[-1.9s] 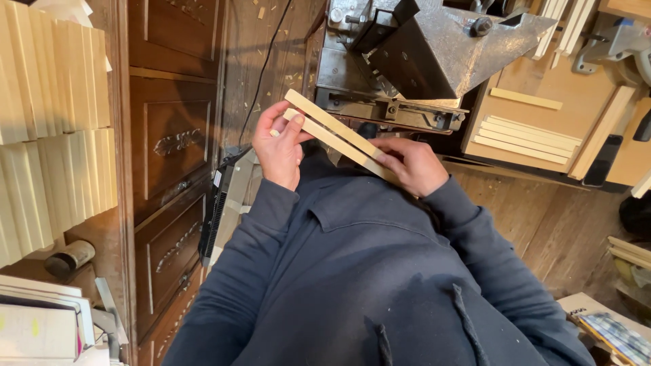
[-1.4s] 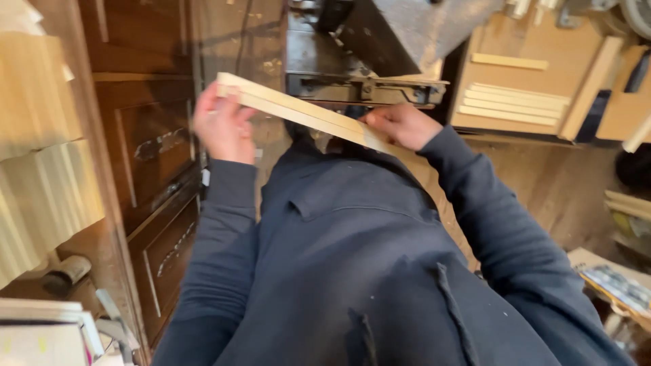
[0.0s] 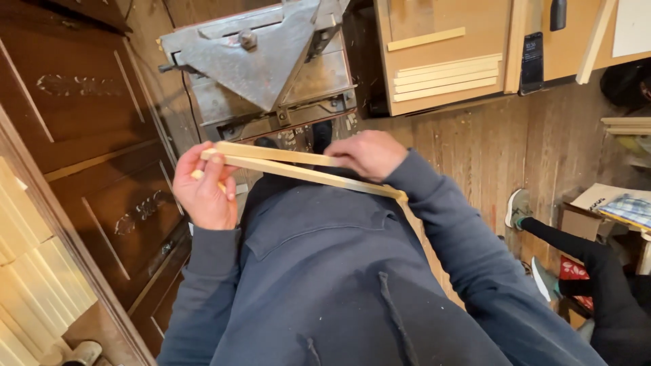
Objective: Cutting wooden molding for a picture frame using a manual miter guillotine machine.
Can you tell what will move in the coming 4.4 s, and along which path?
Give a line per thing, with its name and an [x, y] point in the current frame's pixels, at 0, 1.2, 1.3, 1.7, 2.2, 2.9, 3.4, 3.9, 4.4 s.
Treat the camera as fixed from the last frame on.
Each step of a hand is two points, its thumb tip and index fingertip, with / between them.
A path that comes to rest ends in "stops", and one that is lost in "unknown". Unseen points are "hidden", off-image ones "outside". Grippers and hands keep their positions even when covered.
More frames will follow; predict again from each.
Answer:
long wooden molding strip: [305, 175] [328, 156] [330, 154] [327, 153] [324, 160] [275, 165] [270, 166] [327, 158] [343, 133]
medium wooden molding strip: [280, 155] [432, 8] stops
short wooden molding piece: [426, 40] [426, 40] [426, 35] [414, 33] [380, 114] [247, 149] [245, 150] [249, 155] [255, 169]
small pencil: [207, 180] [235, 183] [236, 181] [231, 179] [218, 166] [205, 169] [205, 168] hidden hidden
left hand: [213, 155]/[206, 145] [230, 156]/[222, 151] [232, 156]/[223, 151] [231, 153]/[222, 145] [231, 148]/[225, 138] [221, 149]/[216, 139] [220, 148]/[215, 140] [212, 153]/[207, 145] [243, 181]/[238, 181]
right hand: [337, 160]/[332, 154] [420, 32]/[422, 29] [428, 42]/[425, 32] [428, 39]/[431, 28] [394, 119]/[393, 118] [257, 153]/[261, 145] [252, 154]/[255, 146] [264, 167]/[248, 143] [275, 164]/[261, 150]

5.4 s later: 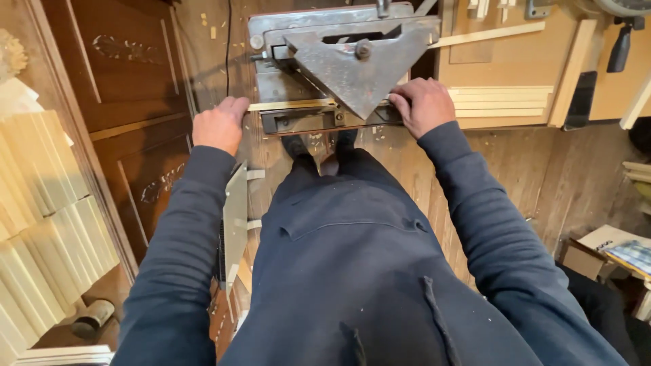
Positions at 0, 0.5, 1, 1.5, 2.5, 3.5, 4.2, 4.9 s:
long wooden molding strip: [331, 104] [348, 101] [293, 109] [301, 115] [325, 108] [299, 99] [302, 100] [312, 102]
small pencil: hidden hidden [206, 134] [236, 140] [283, 191] [289, 84] [290, 95] [286, 99]
left hand: [237, 110]/[243, 109] [241, 113]/[244, 112] [230, 130]/[220, 105] [239, 123]/[231, 109] [288, 187]/[296, 181] [286, 88]/[284, 83] [283, 95]/[288, 88] [280, 100]/[291, 97]
right hand: [394, 97]/[398, 94] [300, 145]/[298, 109] [300, 133]/[297, 107] [301, 139]/[297, 113] [303, 142]/[293, 107] [303, 133]/[295, 101] [305, 131]/[295, 100] [318, 136]/[318, 98]

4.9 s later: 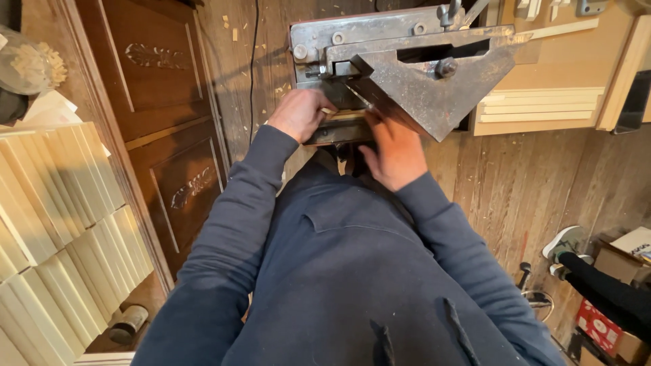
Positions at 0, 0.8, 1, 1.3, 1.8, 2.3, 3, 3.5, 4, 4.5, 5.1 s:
short wooden molding piece: [340, 114] [347, 114] [349, 115] [349, 115] [349, 114] [345, 117] [338, 117] [339, 113] [342, 113] [369, 112] [374, 116]
small pencil: [327, 111] [324, 113] [323, 114] [328, 117] [371, 168] [383, 179] hidden hidden hidden hidden hidden
left hand: [321, 113]/[332, 109] [321, 117]/[338, 109] [321, 118]/[339, 111] [322, 119]/[331, 112] [328, 118]/[341, 109] [327, 118]/[341, 112] [327, 116]/[339, 110] [321, 111]/[330, 105] [322, 108]/[330, 100] [254, 121]/[245, 104] [272, 122]/[265, 116]
right hand: [364, 151]/[366, 113] [371, 161]/[370, 147] [339, 151]/[345, 118] [326, 123]/[333, 112] [372, 170]/[375, 166] [385, 179]/[392, 179] [351, 151]/[356, 118] [334, 143]/[354, 103] [334, 141]/[354, 101] [337, 144]/[350, 104] [341, 149]/[351, 105]

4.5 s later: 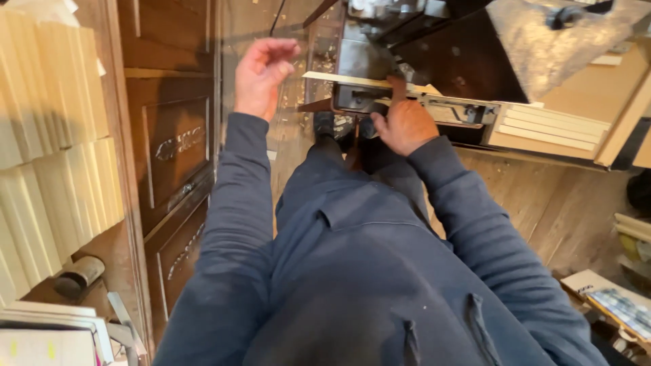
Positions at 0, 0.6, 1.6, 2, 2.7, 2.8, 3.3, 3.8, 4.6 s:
long wooden molding strip: [407, 87] [405, 91] [404, 91] [395, 92] [395, 92] [395, 92] [393, 94] [391, 97] [381, 98]
short wooden molding piece: [415, 88] [419, 93] [400, 88] [386, 90] stops
left hand: [296, 70]/[292, 49] [309, 80]/[303, 71] [374, 85]/[379, 77] [372, 89]/[376, 84] stops
right hand: [373, 116]/[396, 76] [375, 122]/[395, 79] [374, 122]/[390, 85] [393, 117]/[414, 91] [406, 109]/[409, 96] [407, 109]/[411, 92] [497, 120]/[492, 129] [492, 106]/[492, 104] [492, 105]/[489, 110]

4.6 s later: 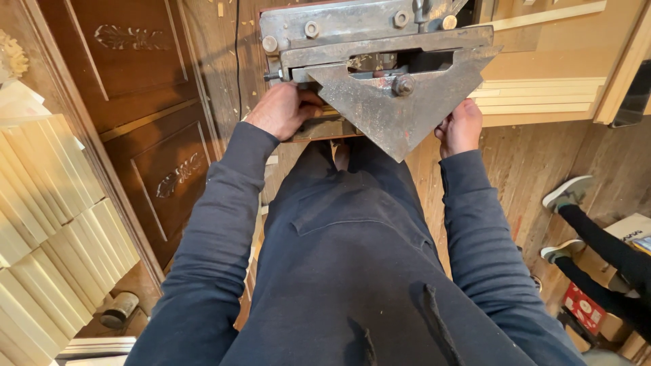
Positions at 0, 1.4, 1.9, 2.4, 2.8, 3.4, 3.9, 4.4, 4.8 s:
long wooden molding strip: [332, 112] [324, 110] [330, 109] [327, 109] [327, 109] [465, 92] [467, 91] stops
left hand: [317, 111]/[318, 105] [314, 111]/[317, 103] [315, 111]/[317, 102] [313, 111]/[316, 101] [312, 110]/[316, 100] [312, 109]/[316, 95] [311, 107]/[314, 89] [310, 107]/[310, 87] [315, 110]/[314, 92]
right hand: [453, 94]/[450, 100] [433, 113]/[429, 100] [418, 98]/[419, 86] [415, 100]/[413, 84] [413, 105]/[409, 90] [392, 110]/[396, 89] [399, 113]/[398, 92] stops

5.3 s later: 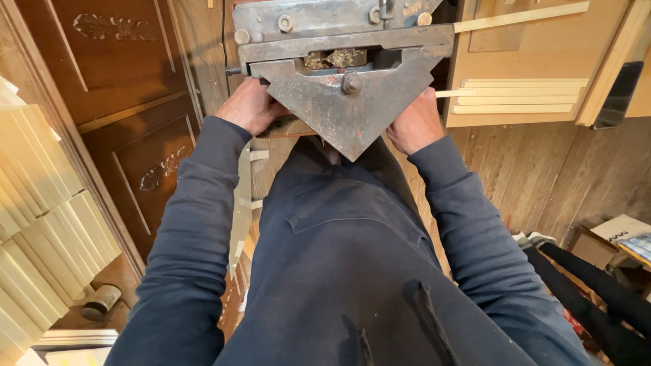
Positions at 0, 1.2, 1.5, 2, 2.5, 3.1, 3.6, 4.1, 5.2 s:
long wooden molding strip: [448, 94] [448, 91] [448, 91] [447, 91] [443, 92] [321, 106] [318, 106] [442, 85] [442, 83]
right hand: [382, 109]/[376, 97] [372, 108]/[377, 92] [370, 113]/[374, 91] [369, 111]/[372, 91] [373, 111]/[372, 95] [377, 106]/[379, 88] [377, 105]/[378, 87] [386, 105]/[383, 86] [388, 103]/[383, 86]

